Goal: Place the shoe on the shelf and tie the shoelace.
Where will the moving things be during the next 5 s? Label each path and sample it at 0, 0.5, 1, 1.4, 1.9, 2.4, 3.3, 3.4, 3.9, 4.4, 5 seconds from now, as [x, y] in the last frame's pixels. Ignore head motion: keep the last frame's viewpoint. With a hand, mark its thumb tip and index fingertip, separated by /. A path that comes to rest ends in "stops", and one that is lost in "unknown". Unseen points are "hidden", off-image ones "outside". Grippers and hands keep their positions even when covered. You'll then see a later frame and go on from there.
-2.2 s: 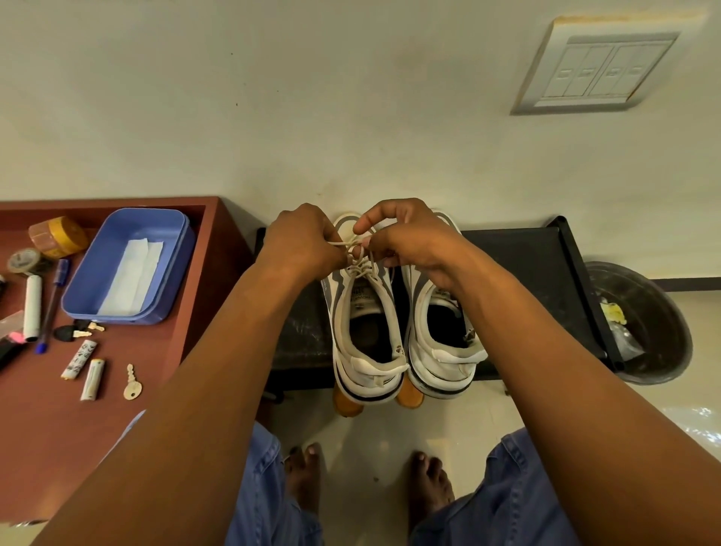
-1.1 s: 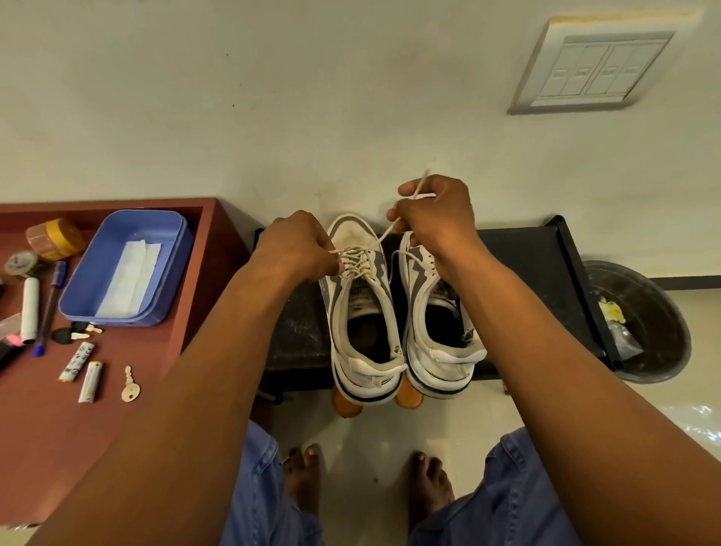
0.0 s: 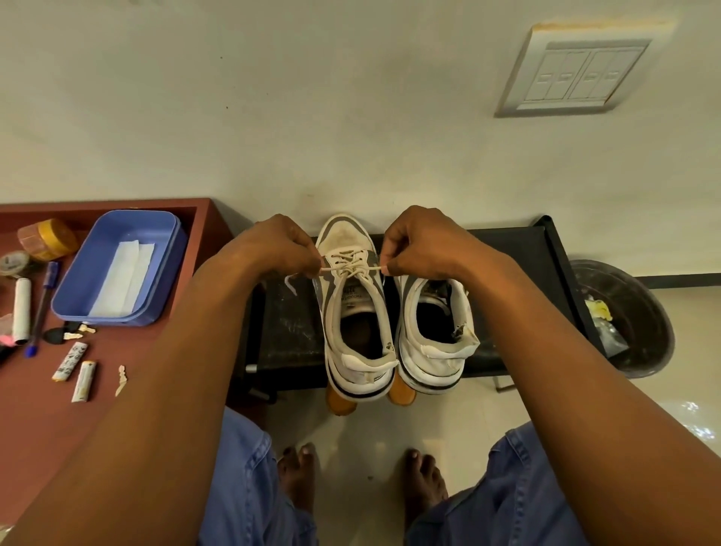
left hand: [320, 269]/[323, 272] [316, 278]/[319, 277] [340, 279]/[341, 273] [338, 279]/[340, 274] [336, 270]/[339, 268] [338, 273]/[344, 269] [330, 272]/[333, 270] [333, 275]/[329, 273] [350, 239]/[340, 243] [343, 245]/[340, 244] [341, 258]/[341, 245]
right hand: [387, 268]/[382, 267] [399, 267]/[391, 261] [376, 278]/[367, 272] [373, 278]/[363, 272] [372, 275]/[355, 269] [374, 272]/[362, 268] [385, 270]/[373, 272] [381, 273]/[377, 278] [355, 234]/[355, 250] [350, 246]/[353, 246] [355, 258]/[351, 245]

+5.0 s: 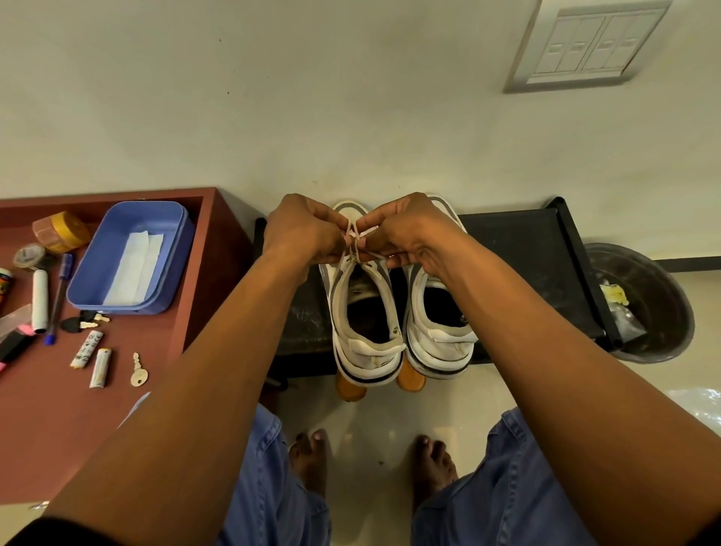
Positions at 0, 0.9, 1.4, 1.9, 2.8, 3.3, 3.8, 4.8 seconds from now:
left hand: [347, 244]/[347, 231] [347, 256]/[346, 230] [349, 255]/[349, 226] [344, 254]/[338, 219] [343, 238]/[341, 216] [352, 225]/[345, 228] [351, 246]/[348, 242] [355, 246]/[352, 244]
right hand: [361, 243]/[356, 230] [355, 248]/[353, 226] [353, 244]/[353, 221] [364, 248]/[357, 239] [361, 241]/[362, 234] [361, 246]/[360, 246] [361, 243]/[359, 235] [365, 242]/[364, 241]

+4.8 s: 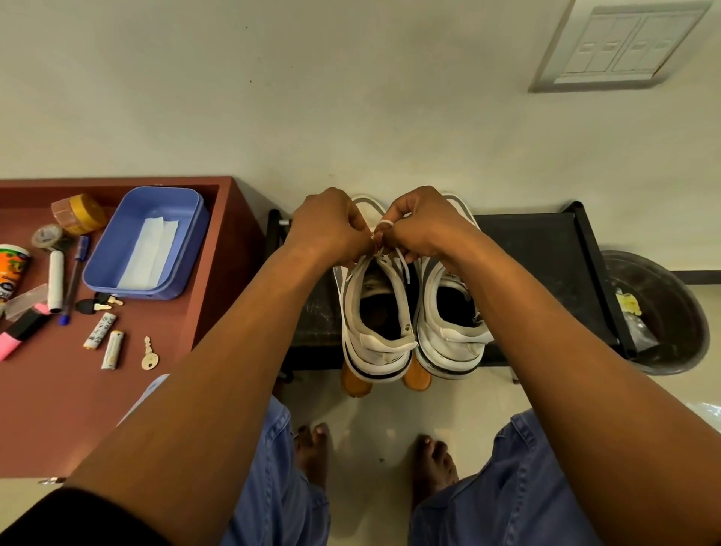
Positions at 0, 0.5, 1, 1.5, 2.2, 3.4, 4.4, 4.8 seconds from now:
white shoelace: [380, 240] [382, 238] [377, 243] [374, 242] [368, 244] [369, 254] [351, 242] [351, 242]
left hand: [370, 241]/[367, 240] [377, 236]/[378, 232] [360, 251]/[369, 250] [369, 253]/[364, 246] [355, 247]/[352, 249] [331, 263]/[328, 265] [441, 247]/[450, 244] [446, 245]/[455, 243]
right hand: [380, 238]/[379, 237] [389, 241]/[383, 237] [377, 239]/[378, 233] [379, 242]/[376, 233] [384, 243]/[383, 240] [402, 268]/[401, 257] [501, 235]/[489, 234] [489, 255]/[481, 245]

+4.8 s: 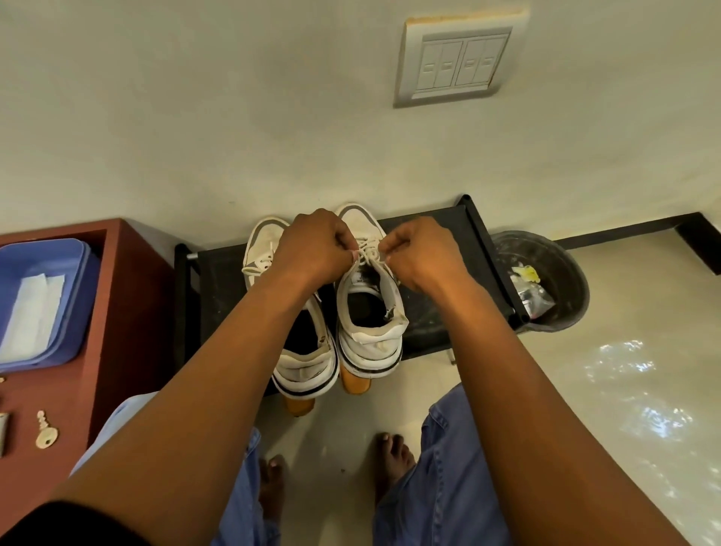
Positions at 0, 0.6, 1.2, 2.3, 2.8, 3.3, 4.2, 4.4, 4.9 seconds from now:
left hand: [349, 254]/[357, 251] [350, 252]/[353, 249] [342, 250]/[348, 248] [331, 261]/[341, 257] [309, 243]/[313, 244] [322, 243]/[329, 242] [340, 265]/[342, 264] [337, 266]/[339, 271] [328, 262]/[333, 266]
right hand: [389, 257]/[380, 249] [381, 253]/[375, 249] [378, 255]/[374, 252] [386, 263]/[388, 254] [402, 242]/[407, 231] [397, 238]/[391, 245] [380, 268]/[378, 267] [382, 267]/[381, 268] [384, 255]/[383, 259]

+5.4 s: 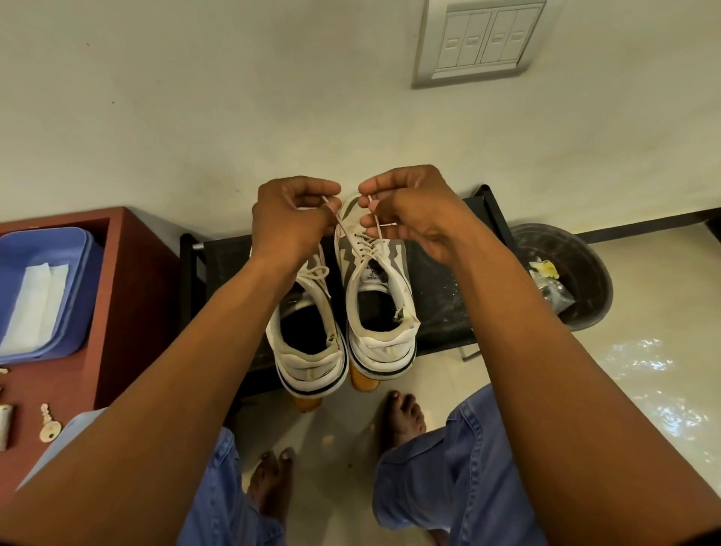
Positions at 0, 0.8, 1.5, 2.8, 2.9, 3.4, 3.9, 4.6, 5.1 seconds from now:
white shoelace: [362, 238] [358, 217] [360, 228] [365, 230] [367, 224] [369, 243] [375, 253] stops
left hand: [335, 202]/[337, 188] [326, 213]/[332, 165] [357, 215]/[354, 213] [348, 227]/[349, 230] [350, 228]/[349, 231] [323, 246]/[321, 253] [334, 244]/[340, 241] [356, 256]/[360, 255] [342, 261]/[346, 261]
right hand: [375, 213]/[364, 198] [363, 208]/[361, 204] [371, 240]/[358, 227] [372, 194]/[380, 201] [384, 174]/[387, 191] [436, 207]/[435, 217] [429, 240]/[438, 230] [402, 256]/[398, 256] [408, 256]/[414, 252]

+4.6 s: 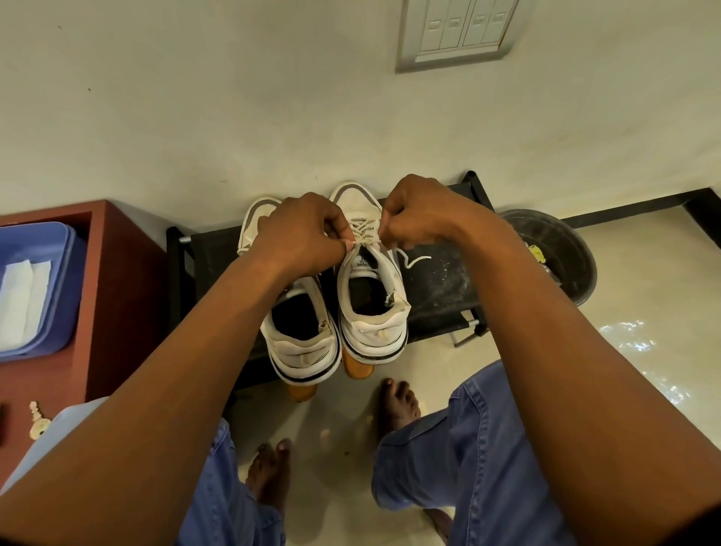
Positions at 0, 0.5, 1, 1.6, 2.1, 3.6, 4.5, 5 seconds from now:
white shoelace: [365, 239] [362, 243] [363, 241] [362, 230] [358, 231] [356, 224] [361, 230] [363, 226]
left hand: [346, 242]/[349, 242] [332, 249]/[336, 248] [335, 243]/[339, 246] [350, 213]/[348, 215] [351, 221]/[346, 220] [354, 229]/[345, 209] [356, 229]/[348, 190] [346, 233]/[347, 198]
right hand: [390, 242]/[387, 242] [397, 242]/[403, 238] [401, 251]/[398, 247] [371, 211]/[359, 219] [361, 224]/[354, 216] [360, 226]/[357, 206] [356, 228]/[367, 231] [371, 230]/[365, 222]

